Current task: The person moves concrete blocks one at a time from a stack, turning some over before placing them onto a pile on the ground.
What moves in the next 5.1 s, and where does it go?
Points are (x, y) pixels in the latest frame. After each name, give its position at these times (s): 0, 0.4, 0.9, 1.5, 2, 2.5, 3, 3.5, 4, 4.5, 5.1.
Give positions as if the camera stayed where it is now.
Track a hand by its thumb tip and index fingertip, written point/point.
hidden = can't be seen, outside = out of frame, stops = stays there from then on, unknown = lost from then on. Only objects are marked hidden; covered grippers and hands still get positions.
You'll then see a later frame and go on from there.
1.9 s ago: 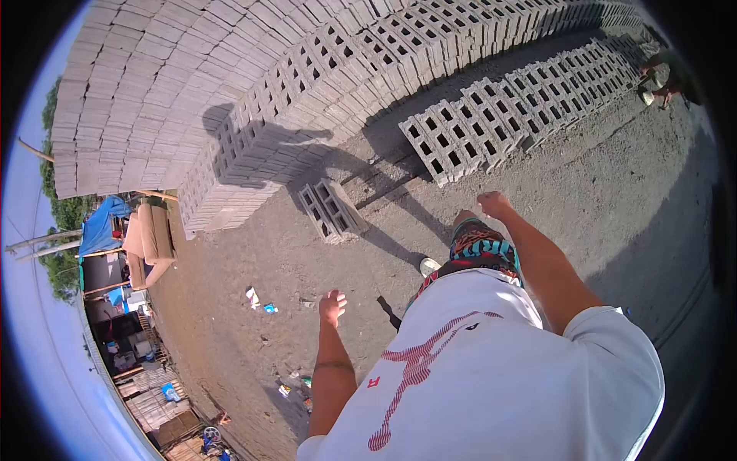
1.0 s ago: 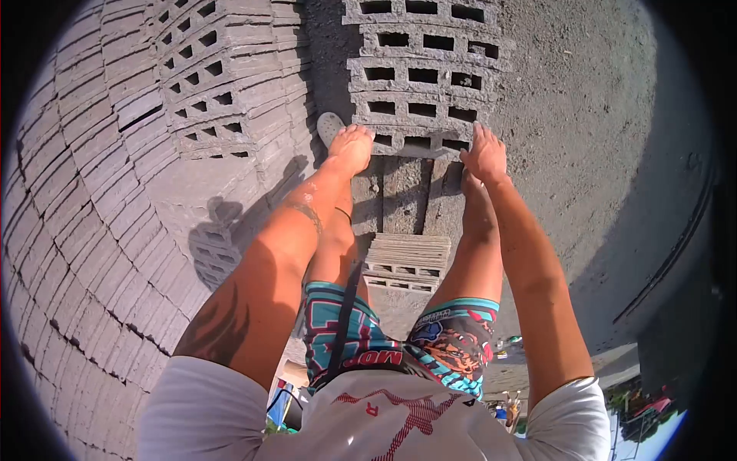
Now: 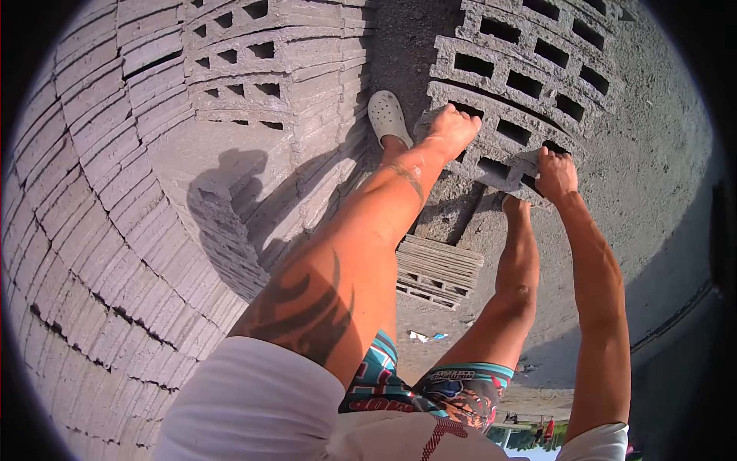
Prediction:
pair of gray hollow concrete blocks: (504, 150) (465, 199) (150, 133) (173, 123) (175, 121) (189, 116) (190, 116) (192, 117) stops
left hand: (456, 132)/(468, 123) (354, 173)/(387, 155) (118, 147)/(114, 128) (148, 131)/(150, 110) (154, 137)/(154, 117) (154, 132)/(156, 111) (154, 133)/(157, 109) (157, 135)/(156, 111) (132, 160)/(131, 143) (454, 61)/(423, 39) (465, 62)/(451, 43)
right hand: (543, 176)/(545, 158) (521, 282)/(544, 257) (180, 161)/(172, 117) (188, 132)/(186, 103) (196, 139)/(197, 112) (406, 63)/(438, 59) outside/(406, 24) (319, 24)/(338, 46) (411, 77)/(429, 91) (584, 121)/(591, 133) (588, 119)/(592, 129)

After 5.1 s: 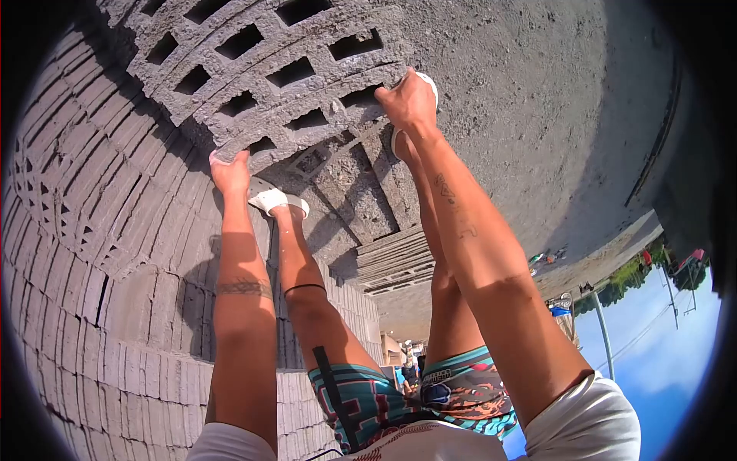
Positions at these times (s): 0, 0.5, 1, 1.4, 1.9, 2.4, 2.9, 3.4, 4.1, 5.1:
pair of gray hollow concrete blocks: (299, 97) (300, 95) (304, 96) (281, 150) (88, 371) (94, 330) (96, 315) (97, 311) (105, 308) (105, 308)
left hand: (246, 150)/(227, 143) (243, 154)/(203, 142) (263, 134)/(253, 110) (213, 191)/(214, 165) (84, 378)/(73, 371) (94, 345)/(77, 330) (95, 331)/(77, 318) (95, 331)/(79, 313) (98, 342)/(81, 333) (103, 332)/(98, 335)
right hand: (385, 90)/(402, 89) (396, 80)/(416, 55) (368, 68)/(354, 58) (367, 139)/(345, 104) (117, 405)/(83, 386) (97, 344)/(87, 329) (98, 330)/(88, 316) (95, 331)/(87, 316) (213, 365)/(220, 345) (48, 244)/(87, 212)

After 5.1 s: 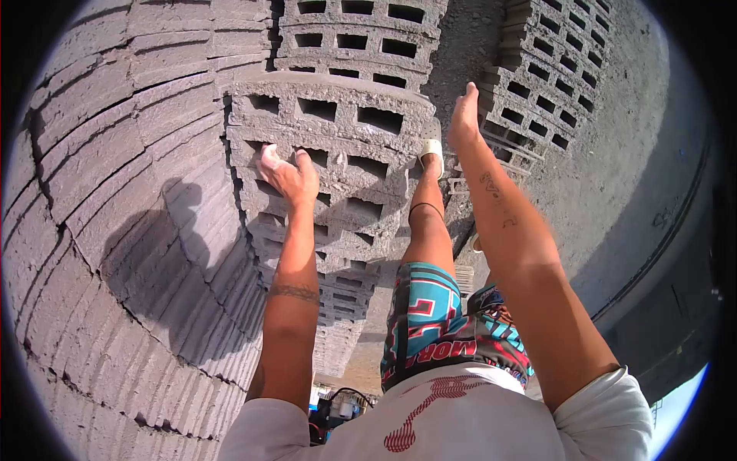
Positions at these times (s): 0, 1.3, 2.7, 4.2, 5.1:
pair of gray hollow concrete blocks: (541, 116) (541, 116) (579, 152) (350, 22) (336, 39)
left hand: (302, 150)/(273, 145) (559, 168)/(550, 154) (550, 141)/(555, 130) (283, 27)/(296, 4) (291, 34)/(298, 9)
right hand: (480, 83)/(469, 102) (591, 170)/(590, 171) (592, 173)/(594, 157) (426, 51)/(427, 24) (532, 49)/(515, 67)

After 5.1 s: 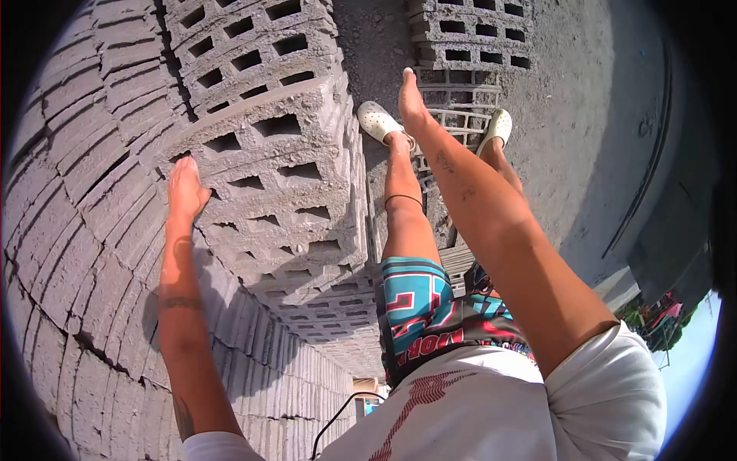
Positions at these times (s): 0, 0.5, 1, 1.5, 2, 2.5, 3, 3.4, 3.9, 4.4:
pair of gray hollow concrete blocks: (236, 161) (237, 161) (235, 164) (235, 162) (232, 164) (225, 149) stops
left hand: (202, 185)/(195, 163) (201, 181)/(195, 168) (202, 182)/(195, 166) (201, 185)/(194, 166) (202, 188)/(190, 158) (386, 98)/(349, 91) (476, 64)/(463, 41) (481, 39)/(454, 27) (476, 33)/(454, 36) (480, 33)/(460, 37)
right hand: (397, 72)/(398, 87) (374, 75)/(369, 91) (344, 74)/(352, 89) (338, 64)/(343, 78) (344, 66)/(342, 81) (535, 99)/(537, 111) (528, 50)/(523, 43) (516, 40)/(522, 37) (519, 40)/(525, 46) (523, 40)/(527, 48)

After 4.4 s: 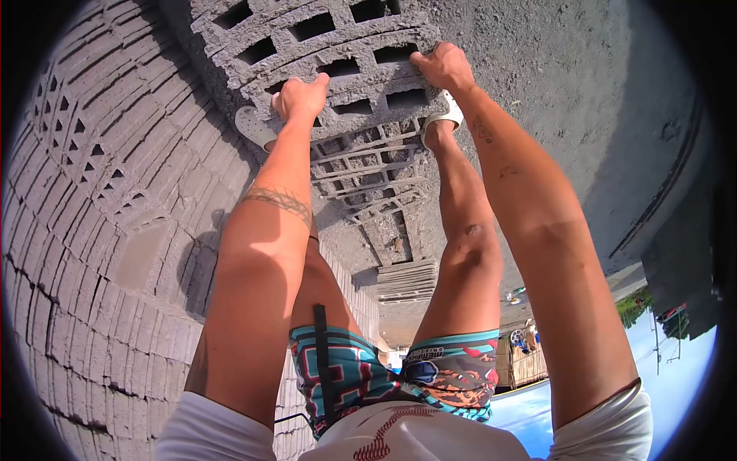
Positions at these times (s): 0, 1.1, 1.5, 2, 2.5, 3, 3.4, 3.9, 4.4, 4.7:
pair of gray hollow concrete blocks: (347, 88) (352, 88) (330, 151) (92, 311) (97, 281) (103, 263) (104, 260) (100, 265) (110, 256) (97, 261)
left hand: (326, 75)/(304, 90) (301, 117)/(299, 97) (250, 183)/(254, 159) (82, 315)/(70, 310) (93, 291)/(82, 284) (98, 279)/(86, 269) (98, 279)/(86, 266) (98, 280)/(86, 267) (99, 279)/(87, 263) (82, 270)/(84, 259)
right hand: (412, 55)/(433, 61) (409, 75)/(395, 65) (409, 162)/(386, 129) (114, 384)/(82, 365) (104, 309)/(87, 291) (103, 281)/(94, 269) (109, 275)/(96, 266) (102, 278)/(92, 264) (146, 310)/(157, 286) (52, 259)/(78, 215)

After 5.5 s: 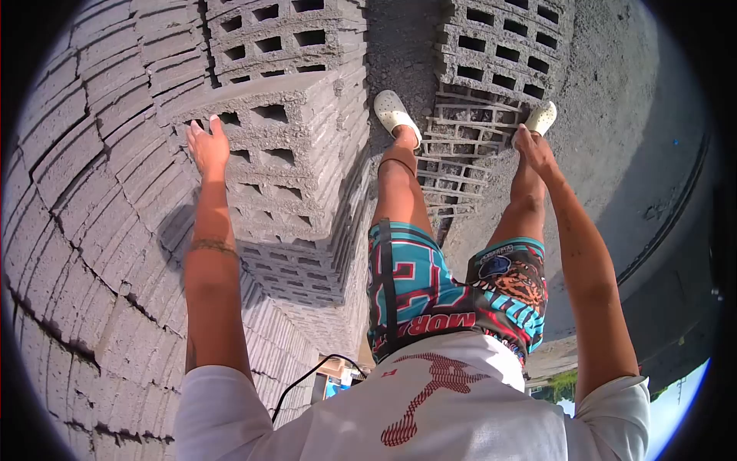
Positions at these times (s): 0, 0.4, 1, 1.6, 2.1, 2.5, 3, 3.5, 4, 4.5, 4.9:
pair of gray hollow concrete blocks: (506, 68) (506, 68) (501, 68) (499, 71) (519, 87) (367, 16) (231, 59) (232, 67) (220, 78) (233, 61) (233, 61)
left hand: (222, 115)/(201, 120) (477, 156)/(439, 141) (487, 74)/(492, 52) (466, 61)/(472, 53) (463, 62)/(474, 52) (246, 28)/(258, 1) (170, 79)/(174, 49) (179, 81)/(183, 52) (183, 83)/(185, 57) (263, 122)/(252, 104) (431, 249)/(428, 242)
right hand: (522, 124)/(520, 139) (595, 148)/(586, 154) (539, 82)/(537, 68) (533, 81)/(528, 67) (554, 110)/(558, 92) (434, 35)/(439, 3) (254, 51)/(257, 35) (247, 53)/(249, 30) (413, 146)/(418, 131) (585, 140)/(578, 134) (648, 213)/(641, 207)

